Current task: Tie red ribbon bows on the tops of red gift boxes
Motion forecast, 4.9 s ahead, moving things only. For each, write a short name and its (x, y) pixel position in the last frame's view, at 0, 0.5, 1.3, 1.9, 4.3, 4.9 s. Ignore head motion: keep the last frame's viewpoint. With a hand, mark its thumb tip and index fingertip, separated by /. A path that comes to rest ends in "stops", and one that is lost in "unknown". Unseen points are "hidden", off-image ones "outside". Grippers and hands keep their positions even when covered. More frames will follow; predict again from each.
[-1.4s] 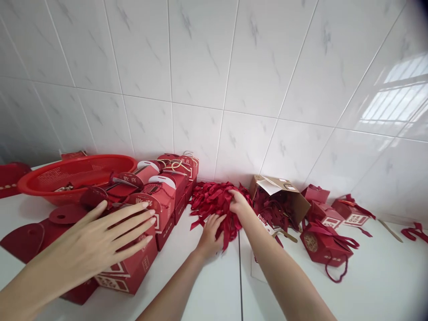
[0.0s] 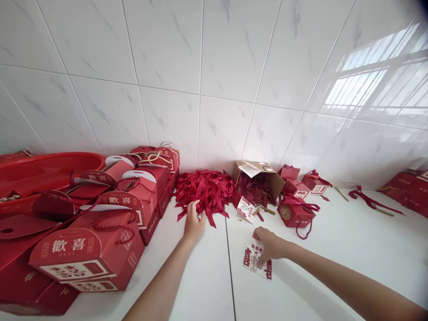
red gift box with rope handle: (88, 245) (88, 245) (88, 245) (88, 245) outside outside
white card with red print: (257, 259) (252, 219) (271, 154) (245, 168) (270, 170) (270, 170)
white card with red print: (246, 209) (246, 209) (270, 152) (244, 167) hidden hidden
left hand: (203, 211)/(201, 201) (203, 210)/(202, 201) (202, 210)/(198, 200) (200, 214)/(198, 203) outside/(195, 290) (243, 314)/(238, 268)
right hand: (261, 267)/(255, 242) (247, 206)/(247, 202) (267, 156)/(265, 153) (240, 170)/(248, 165) unknown

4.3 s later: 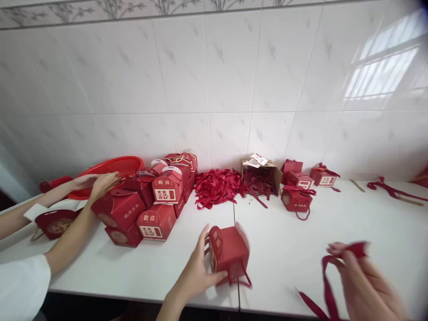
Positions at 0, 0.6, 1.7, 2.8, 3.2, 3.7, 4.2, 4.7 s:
red gift box with rope handle: (229, 252) (234, 252) (242, 256) (240, 256) (240, 257) (238, 257) (235, 257) (238, 264)
red satin ribbon: hidden (273, 269) (266, 272) (262, 276) (259, 277) (255, 270) (284, 301) (229, 241)
left hand: (220, 267)/(205, 224) (234, 240)/(233, 219) (241, 246)/(249, 236) (239, 245)/(244, 243) (240, 245)/(246, 243) (237, 235)/(244, 237) (220, 243)/(219, 235) (222, 253)/(217, 244)

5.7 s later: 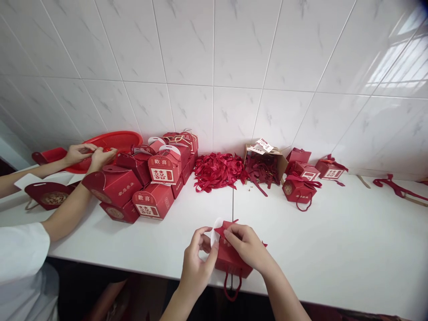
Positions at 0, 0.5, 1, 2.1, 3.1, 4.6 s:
red satin ribbon: (221, 232) (218, 234) (238, 231) (239, 233) (239, 228) (235, 205)
left hand: (216, 243)/(212, 233) (216, 226)/(215, 234) (210, 220)/(208, 221) (212, 223)/(216, 219) (182, 208)/(180, 208) (231, 194)/(234, 184)
right hand: (225, 231)/(229, 245) (223, 233)/(225, 247) (261, 237)/(256, 233) (268, 233)/(254, 246) (299, 232)/(293, 234) (256, 206)/(246, 206)

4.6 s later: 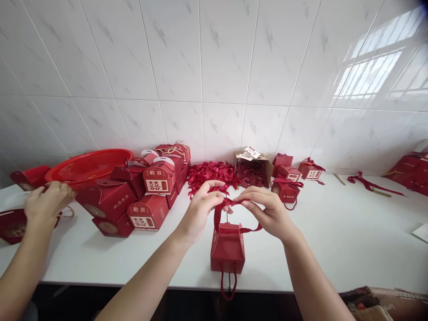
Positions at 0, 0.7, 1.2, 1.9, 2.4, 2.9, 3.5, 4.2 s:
red satin ribbon: (226, 204) (227, 207) (228, 203) (229, 205) (226, 199) (229, 234) stops
left hand: (222, 195)/(225, 186) (223, 210)/(231, 202) (223, 205)/(225, 199) (225, 210)/(229, 192) (215, 204)/(216, 189) (175, 237)/(169, 231) (219, 231)/(220, 221) (220, 232)/(215, 223)
right hand: (243, 203)/(235, 204) (239, 205)/(231, 204) (243, 213)/(230, 207) (244, 213)/(230, 210) (247, 213)/(236, 211) (289, 244)/(290, 250) (236, 241)/(233, 222) (231, 247)/(232, 224)

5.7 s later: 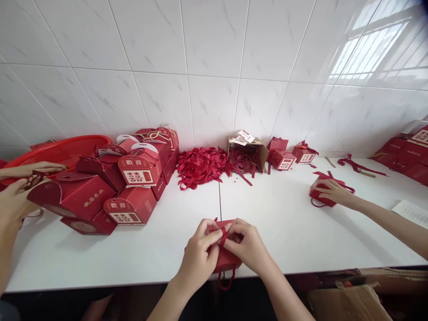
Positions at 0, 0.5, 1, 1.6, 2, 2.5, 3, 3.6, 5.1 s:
red gift box with rope handle: (225, 247) (222, 249) (222, 248) (229, 240) (323, 162) stops
red gift box with rope handle: (130, 206) (130, 206) (130, 206) (130, 206) (131, 208) (138, 214) (197, 251) (199, 237) (199, 233)
red satin ribbon: hidden hidden (220, 242) (228, 227) (327, 155) stops
red satin ribbon: hidden hidden hidden hidden hidden hidden (221, 181) (275, 184) (260, 223)
left hand: (218, 240)/(232, 232) (218, 240)/(227, 246) (206, 236)/(205, 247) (164, 220)/(148, 207) (142, 209)/(107, 200) (148, 218)/(117, 206) (190, 275)/(181, 242) (183, 238)/(165, 216) (213, 236)/(214, 223)
right hand: (222, 240)/(229, 248) (234, 251)/(236, 251) (247, 236)/(250, 240) (238, 258)/(243, 212) (280, 215)/(316, 210) (246, 210)/(249, 193) (218, 178)/(218, 175) (330, 162)/(321, 170) (227, 225)/(232, 230)

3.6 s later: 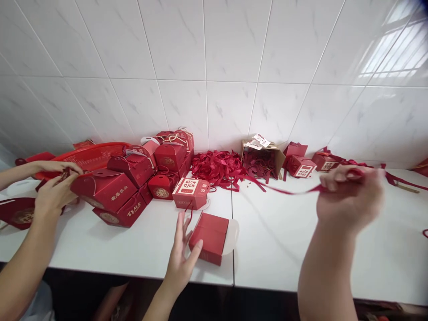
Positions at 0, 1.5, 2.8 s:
red satin ribbon: (294, 192) (276, 232) (275, 234)
left hand: (197, 238)/(181, 214) (225, 239)/(227, 227) (224, 241)/(229, 228)
right hand: (363, 172)/(351, 181) (241, 230)/(245, 235) (232, 227)/(235, 225)

